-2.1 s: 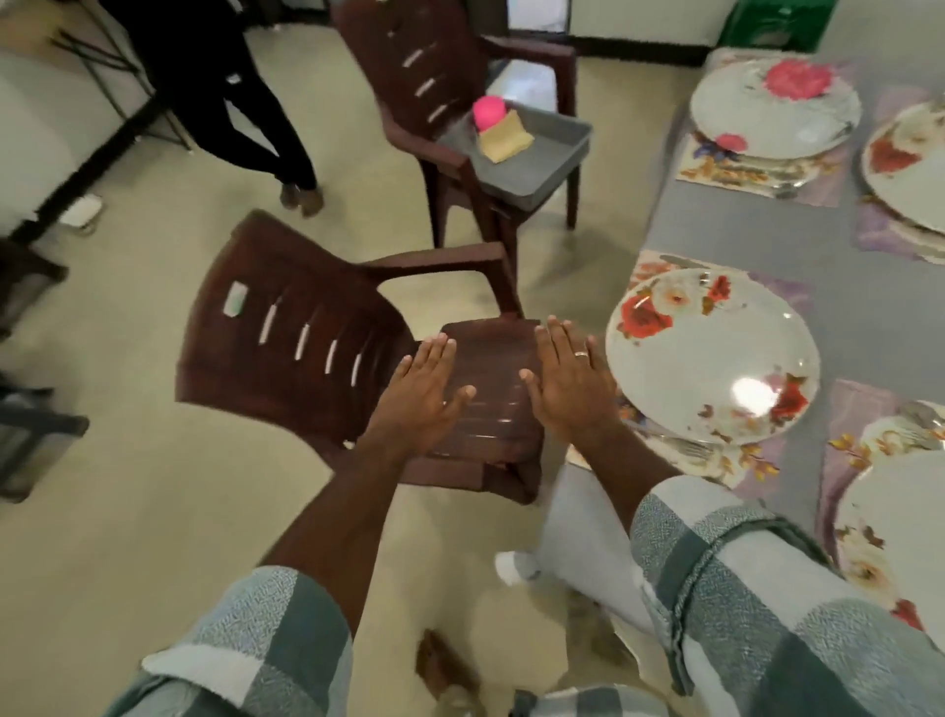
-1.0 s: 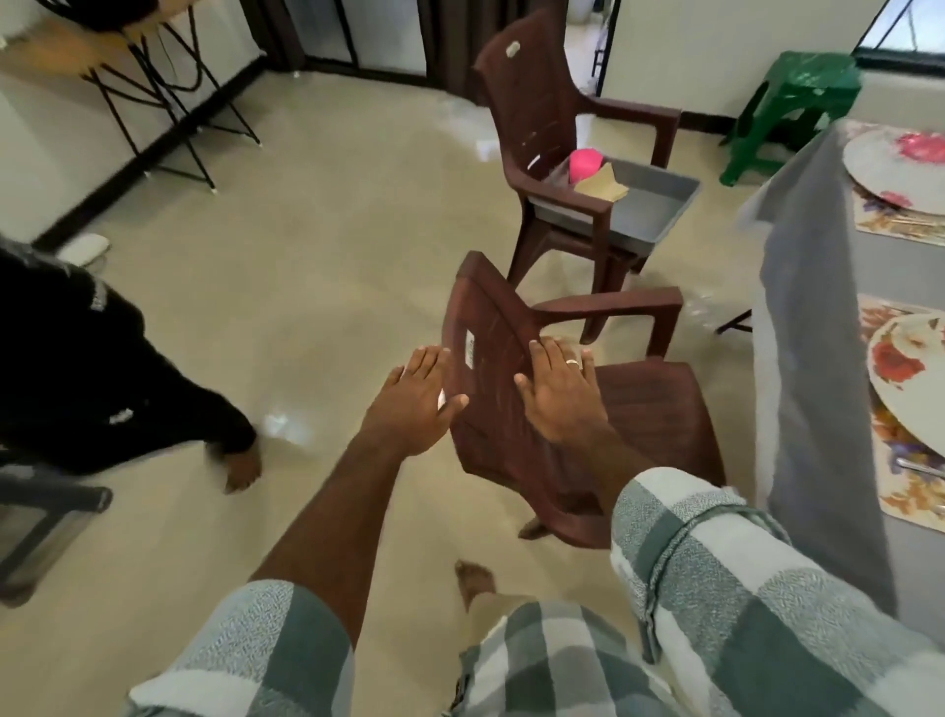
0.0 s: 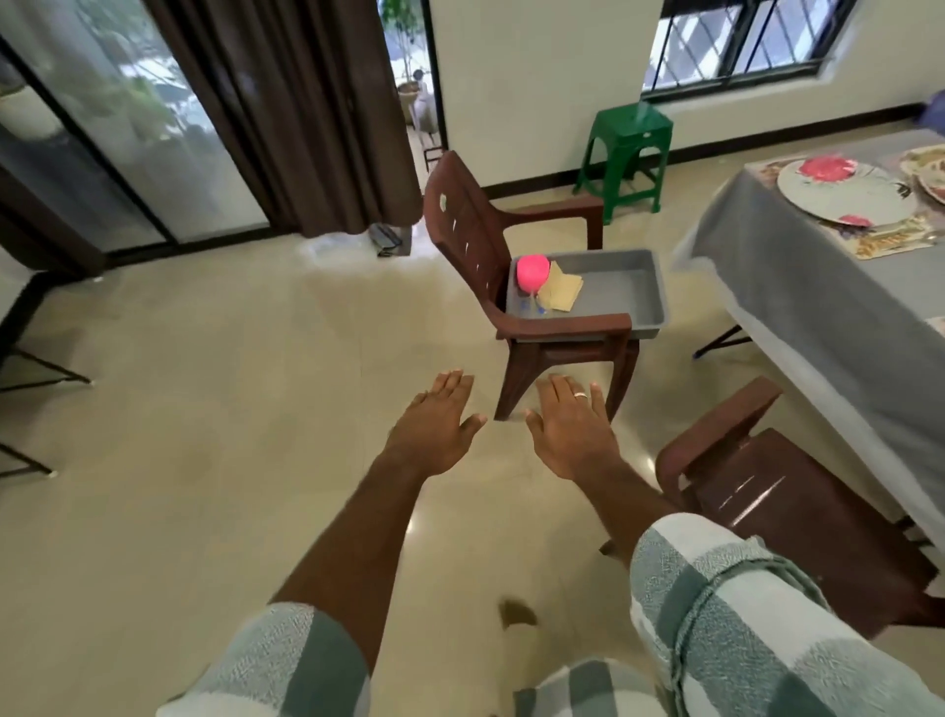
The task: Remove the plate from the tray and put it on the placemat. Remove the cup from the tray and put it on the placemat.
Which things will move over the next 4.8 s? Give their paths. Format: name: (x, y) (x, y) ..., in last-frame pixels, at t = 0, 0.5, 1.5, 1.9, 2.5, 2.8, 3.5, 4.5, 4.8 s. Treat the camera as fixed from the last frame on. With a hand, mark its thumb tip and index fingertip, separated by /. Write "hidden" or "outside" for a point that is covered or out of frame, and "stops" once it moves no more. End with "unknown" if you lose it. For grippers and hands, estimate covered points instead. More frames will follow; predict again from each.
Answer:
left hand: (480, 410)/(465, 369) (412, 240)/(408, 216) (487, 147)/(506, 143) (522, 160)/(545, 163) (542, 182)/(560, 195) (542, 199)/(554, 214) (541, 262)/(552, 281) (543, 283)/(546, 297) (553, 269)/(560, 282)
right hand: (527, 409)/(538, 382) (453, 247)/(467, 238) (501, 174)/(516, 180) (527, 187)/(541, 199) (527, 209)/(526, 223) (528, 226)/(526, 240) (524, 275)/(520, 289) (527, 285)/(524, 297) (533, 270)/(526, 283)

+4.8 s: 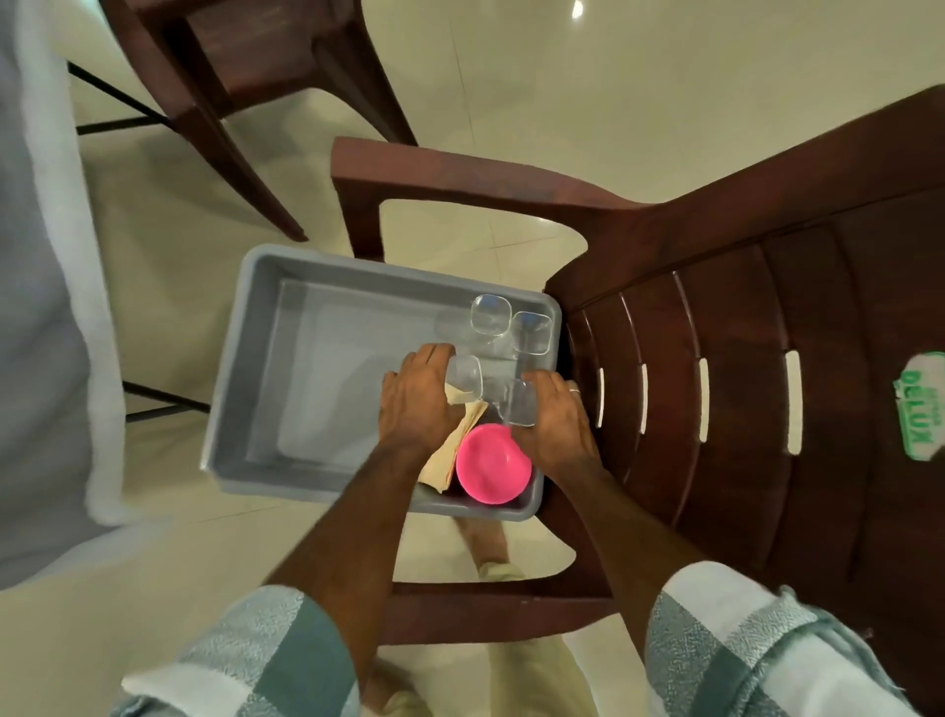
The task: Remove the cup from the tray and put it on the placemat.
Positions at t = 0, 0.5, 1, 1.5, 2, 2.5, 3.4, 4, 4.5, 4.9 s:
clear glass cup: (465, 378) (25, 523) outside outside outside outside outside outside outside outside
clear glass cup: (517, 401) (257, 415) outside outside outside outside outside outside outside outside
left hand: (461, 402)/(452, 353) (94, 539)/outside outside outside outside outside outside outside outside outside
right hand: (502, 425)/(523, 380) (226, 478)/(240, 384) outside outside outside outside outside outside outside outside

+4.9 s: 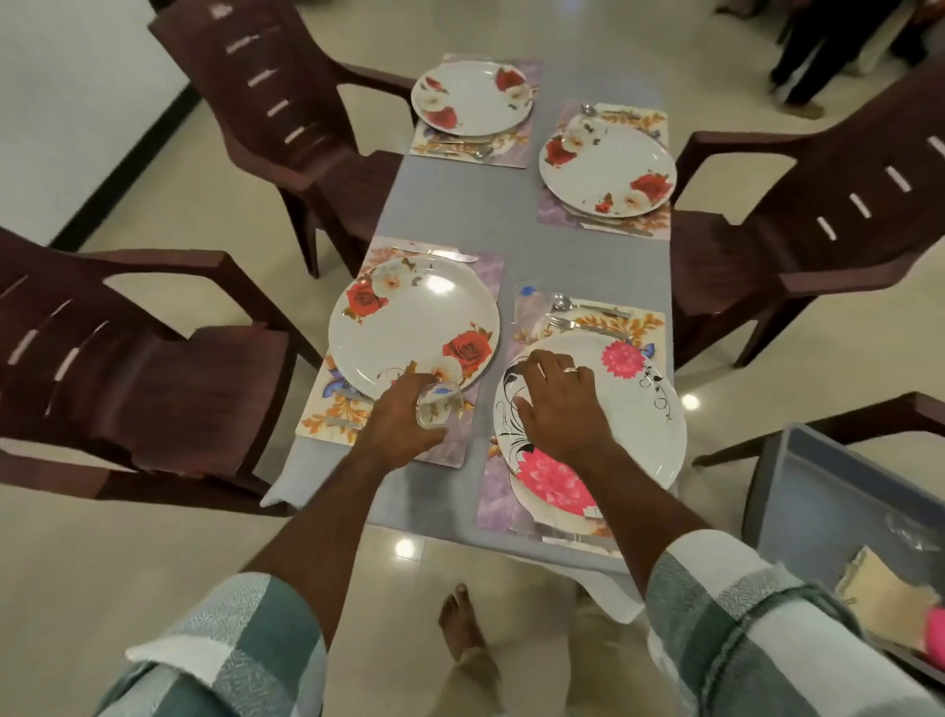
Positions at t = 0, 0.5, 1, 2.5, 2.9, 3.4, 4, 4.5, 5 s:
clear glass cup: (907, 532) (907, 532) (907, 532) (907, 532) (907, 532) (911, 530) outside outside outside
left hand: (445, 434)/(433, 384) (460, 424)/(434, 372) (654, 467)/(623, 457) outside outside outside outside outside outside
right hand: (524, 401)/(526, 376) (523, 415)/(527, 387) (686, 488)/(693, 464) outside outside outside outside outside outside

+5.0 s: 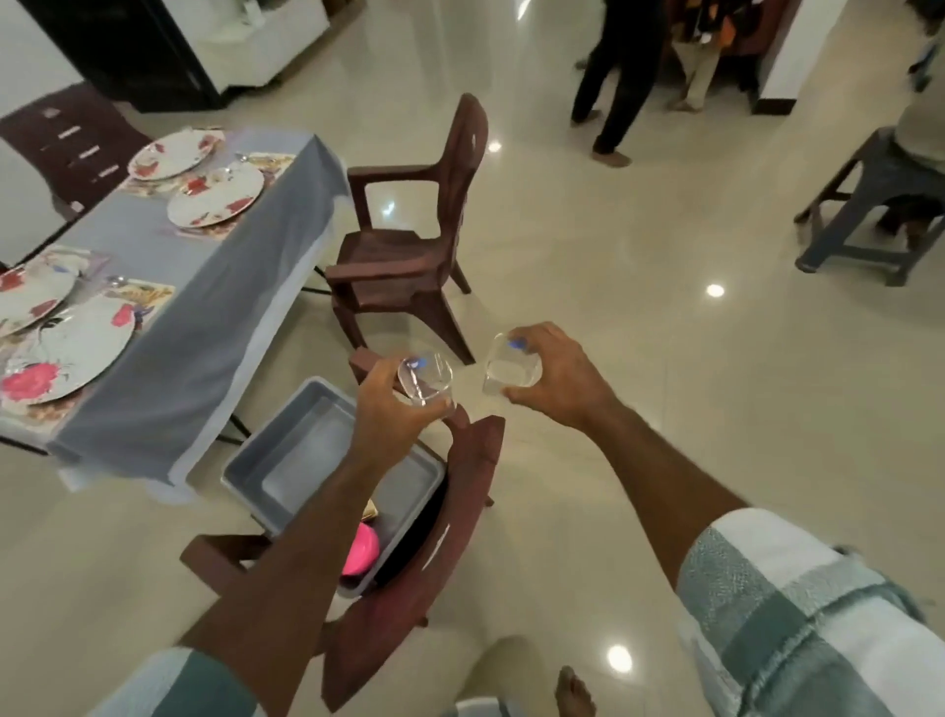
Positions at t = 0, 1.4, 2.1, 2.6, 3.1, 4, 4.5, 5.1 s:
clear glass cup: (427, 380) (425, 73) (341, 62) (316, 66) (256, 86) (206, 136) (178, 124) (158, 146)
clear glass cup: (511, 365) (457, 47) (361, 57) (312, 65) (243, 87) (213, 150) stops
left hand: (451, 405)/(424, 368) (449, 59)/(420, 44) (356, 41)/(333, 46) (328, 56)/(309, 43) (265, 74)/(244, 70) (215, 123)/(194, 128) (186, 112)/(168, 117) (166, 136)/(150, 145)
right hand: (505, 396)/(513, 341) (471, 41)/(450, 20) (372, 48)/(352, 37) (325, 55)/(303, 45) (252, 75)/(230, 70) (220, 136)/(199, 137) (191, 114)/(180, 117) (166, 129)/(160, 139)

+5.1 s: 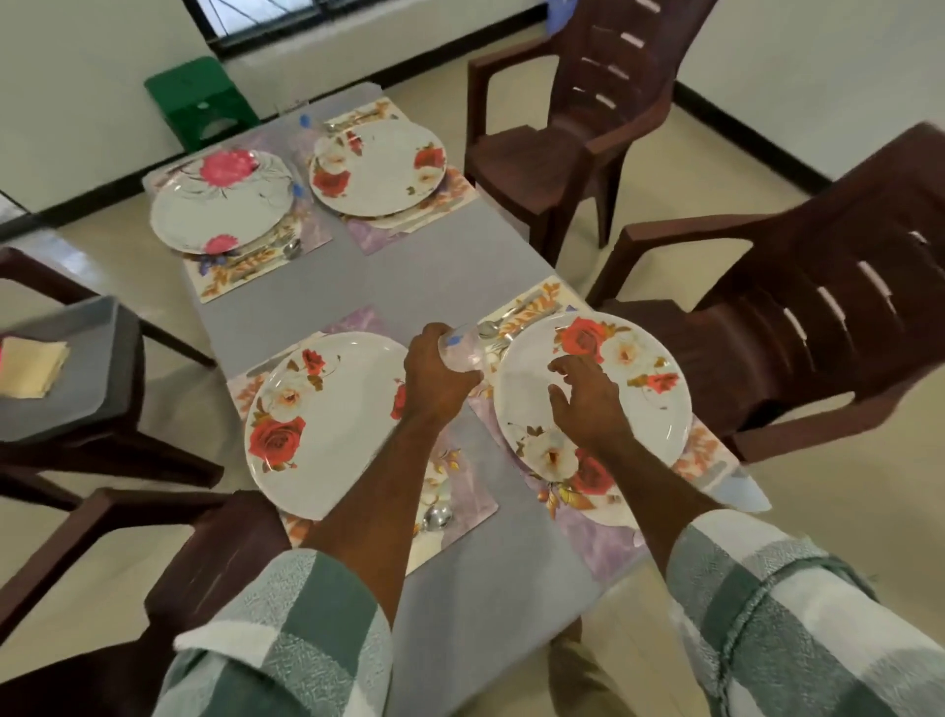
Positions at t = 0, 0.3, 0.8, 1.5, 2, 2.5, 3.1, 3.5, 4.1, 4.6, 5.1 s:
left hand: (484, 376)/(451, 337) (491, 366)/(455, 332) (498, 350)/(459, 325) (503, 351)/(447, 313) (335, 472)/(264, 440) outside outside outside outside outside outside
right hand: (549, 387)/(553, 370) (574, 364)/(576, 344) (566, 373)/(564, 356) (561, 370)/(559, 351) (406, 401)/(412, 376) outside outside outside outside outside outside

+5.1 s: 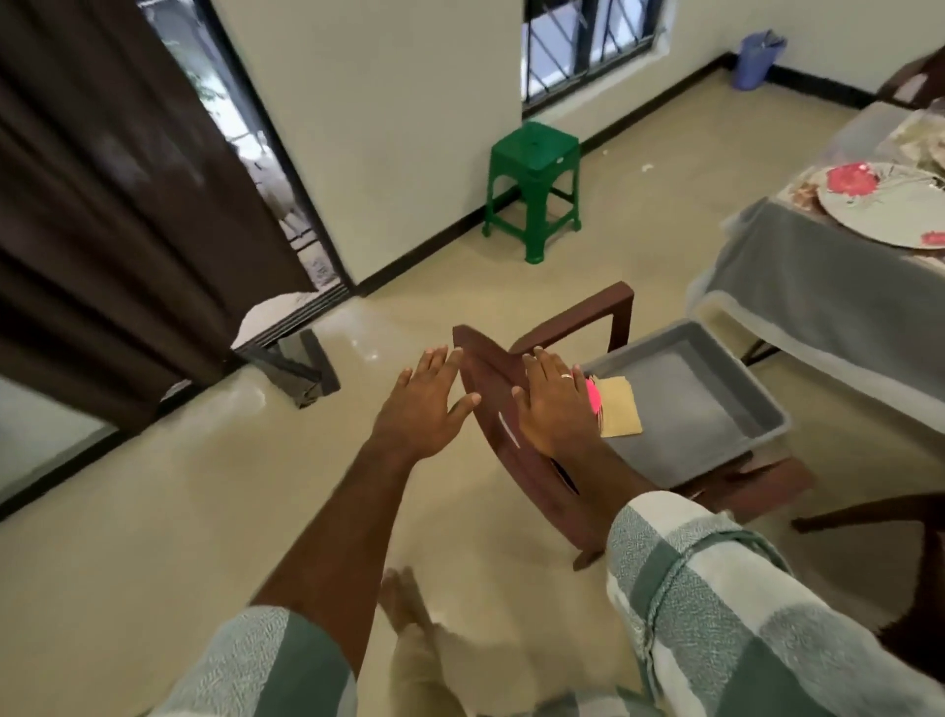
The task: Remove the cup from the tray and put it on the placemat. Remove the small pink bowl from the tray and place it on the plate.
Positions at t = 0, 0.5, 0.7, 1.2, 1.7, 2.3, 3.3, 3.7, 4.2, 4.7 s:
small pink bowl: (591, 395) (591, 395) (591, 395) (591, 395) (591, 395) (591, 395) (575, 394) (621, 333) (719, 167) (790, 113)
left hand: (475, 390)/(454, 345) (506, 283)/(521, 258) (529, 285)/(551, 268) (561, 296)/(592, 299) (570, 313)/(599, 326) (584, 361)/(608, 377) (592, 361)/(618, 373) (644, 320)/(654, 332) (726, 146)/(744, 147) (791, 96)/(793, 102)
right hand: (519, 388)/(528, 359) (544, 323)/(568, 310) (550, 319)/(575, 313) (550, 336)/(579, 348) (557, 342)/(580, 361) (571, 398)/(588, 419) (578, 411)/(586, 418) (620, 355)/(627, 360) (728, 174)/(738, 177) (798, 114)/(811, 119)

